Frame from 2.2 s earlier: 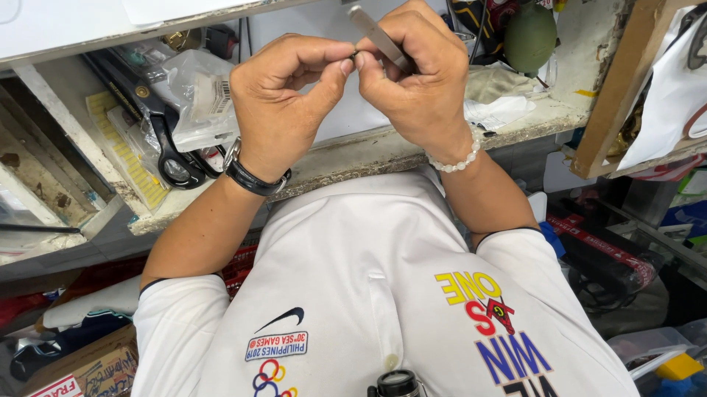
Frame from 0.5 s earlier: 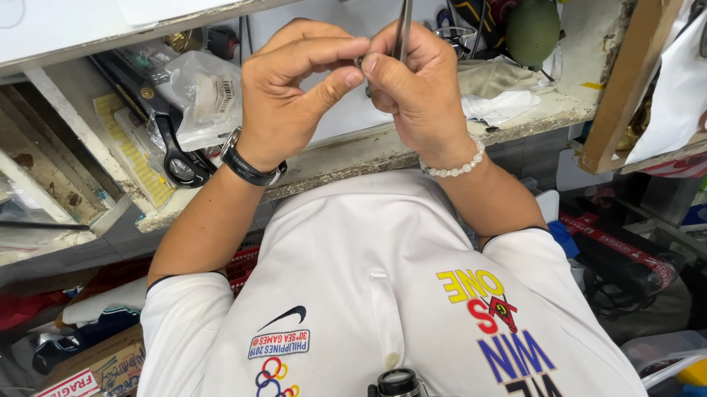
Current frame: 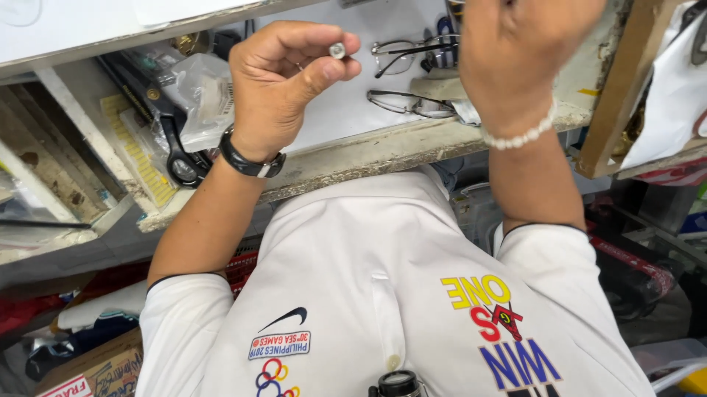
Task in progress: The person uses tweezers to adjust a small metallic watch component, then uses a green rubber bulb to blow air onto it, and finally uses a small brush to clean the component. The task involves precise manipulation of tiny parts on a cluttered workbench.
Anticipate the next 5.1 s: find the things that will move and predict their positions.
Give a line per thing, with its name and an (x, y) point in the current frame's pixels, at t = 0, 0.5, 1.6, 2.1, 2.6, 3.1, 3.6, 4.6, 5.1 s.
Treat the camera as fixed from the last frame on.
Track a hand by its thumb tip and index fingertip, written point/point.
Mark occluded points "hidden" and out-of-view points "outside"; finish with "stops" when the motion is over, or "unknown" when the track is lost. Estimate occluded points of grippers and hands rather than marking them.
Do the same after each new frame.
small metal watch component: (337, 51) (324, 60) (344, 67) (345, 44) (359, 58) (359, 62) (350, 64) (337, 44) (328, 46)
green rubber blower bulb: (521, 36) (521, 36) (418, 52) (428, 70) (358, 85) stops
left hand: (342, 64)/(335, 38) (321, 73)/(330, 46) (331, 81)/(347, 53) (343, 55)/(343, 22) (355, 61)/(351, 48) (351, 68)/(350, 53) (343, 67)/(342, 64) (333, 57)/(342, 27) (321, 61)/(336, 27)

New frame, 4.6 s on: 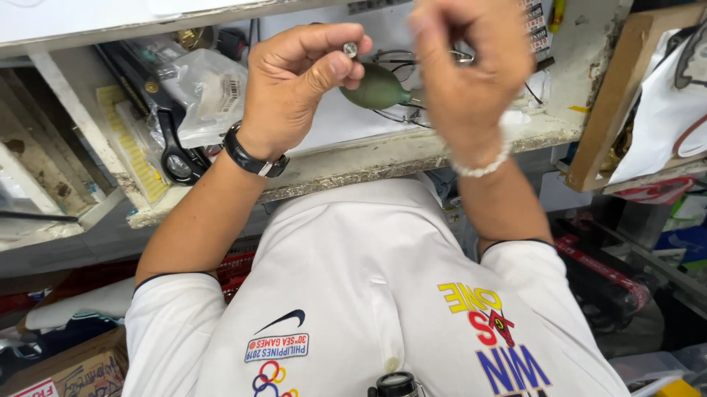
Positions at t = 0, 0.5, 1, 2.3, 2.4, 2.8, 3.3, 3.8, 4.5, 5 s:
small metal watch component: (350, 50) (341, 51) (347, 44) (352, 68) (351, 69) (352, 69) (364, 62) (361, 60) (355, 61) (352, 70)
steel tweezers: hidden hidden outside (398, 53) (396, 54) (388, 59) (409, 43) (410, 42) (406, 52) (399, 62)
left hand: (346, 62)/(356, 34) (334, 65)/(350, 33) (341, 54)/(350, 28) (347, 69)/(345, 66) (345, 70)/(346, 68) (346, 70)/(347, 69) (359, 67)/(358, 53) (359, 71)/(359, 48) (353, 63)/(350, 48) (344, 72)/(343, 68)

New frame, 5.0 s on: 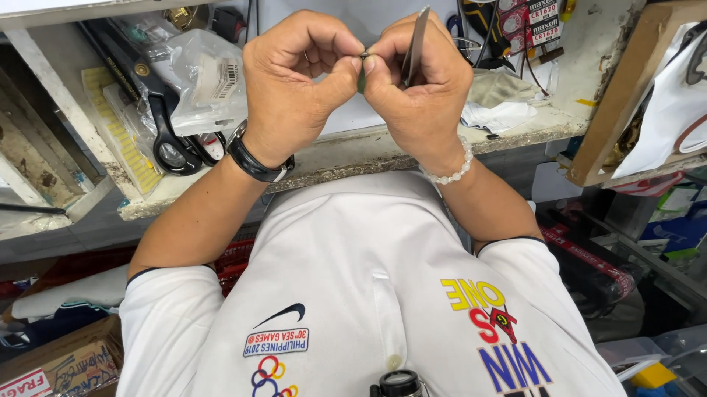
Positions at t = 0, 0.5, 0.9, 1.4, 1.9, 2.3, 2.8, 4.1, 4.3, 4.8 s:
steel tweezers: (414, 49) (405, 62) (413, 55) (408, 48) (405, 55) (421, 40) (424, 32) (429, 49) (429, 51) (430, 56)
left hand: (354, 57)/(354, 53) (357, 61)/(359, 60) (353, 59)/(357, 57) (357, 59)/(357, 55) (359, 60)/(360, 59) (369, 51)/(363, 44) (366, 50)/(368, 32) (373, 59)/(368, 35) stops
right hand: (372, 60)/(376, 64) (378, 65)/(382, 69) (373, 62)/(381, 72) (373, 62)/(379, 67) (377, 67)/(385, 74) (380, 48)/(388, 55) (381, 43)/(388, 53) (382, 53)/(386, 40) stops

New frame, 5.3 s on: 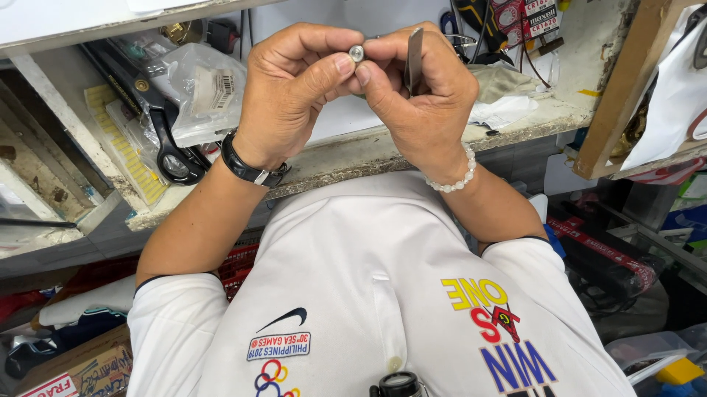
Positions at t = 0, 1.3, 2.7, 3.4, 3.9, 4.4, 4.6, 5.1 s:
small metal watch component: (356, 53) (361, 67) (365, 60) (360, 57) (352, 62) (348, 62) (353, 60) (356, 61)
steel tweezers: (413, 62) (415, 79) (430, 58) (425, 54) (411, 58) (403, 60) (403, 56) (394, 54)
left hand: (348, 63)/(354, 41) (351, 59)/(352, 64) (359, 68)/(352, 52) (354, 62)/(351, 47) (344, 62)/(342, 58) (337, 64)/(339, 60) (345, 64)/(342, 58) (347, 67)/(347, 60)
right hand: (363, 62)/(371, 50) (366, 66)/(373, 70) (371, 65)/(379, 57) (366, 64)/(374, 55) (358, 66)/(366, 60) (352, 69)/(361, 64) (356, 62)/(362, 63) (365, 65)/(368, 67)

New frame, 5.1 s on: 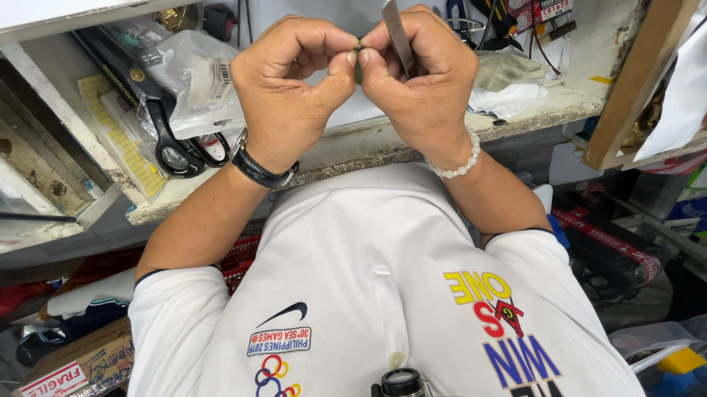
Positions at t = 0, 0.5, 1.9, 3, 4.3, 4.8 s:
small metal watch component: (359, 46) (358, 46) (353, 48) (358, 34) (341, 25) (350, 27)
steel tweezers: (399, 39) (393, 38) (397, 38) (416, 25) (423, 95) (439, 92)
left hand: (349, 53)/(349, 46) (350, 54)/(349, 47) (347, 52)/(345, 47) (352, 39)/(349, 27) (337, 27)/(340, 9) (351, 37)/(344, 11)
right hand: (368, 51)/(371, 52) (370, 52)/(374, 57) (364, 51)/(367, 52) (368, 34)/(372, 38) (384, 75)/(387, 53) (397, 73)/(397, 43)

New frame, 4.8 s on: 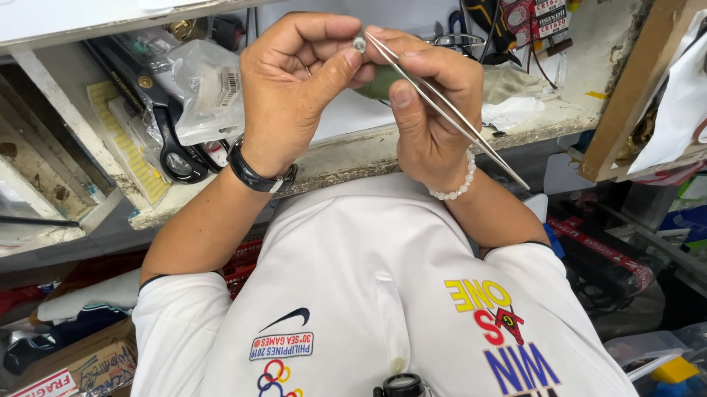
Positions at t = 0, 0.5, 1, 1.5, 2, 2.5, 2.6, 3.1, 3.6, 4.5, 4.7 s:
steel tweezers: (445, 108) (436, 115) (435, 115) (424, 114) (427, 107) (437, 101) (436, 100) (429, 105) (420, 113) (409, 116) (422, 107)
left hand: (359, 53)/(354, 28) (352, 48)/(347, 40) (354, 53)/(345, 47) (351, 49)/(340, 44) (350, 49)/(342, 43) (350, 47)/(342, 44) (350, 46)/(342, 43) (345, 44)/(340, 41) (351, 45)/(344, 38) (344, 46)/(342, 42) (344, 44)/(339, 40)
right hand: (405, 89)/(406, 61) (392, 86)/(390, 65) (385, 86)/(386, 64) (376, 86)/(375, 68) (377, 79)/(377, 63) (379, 74)/(378, 59) (380, 72)/(376, 57) (373, 72)/(372, 56) (375, 79)/(373, 60) (370, 82)/(368, 68) (374, 77)/(375, 59)

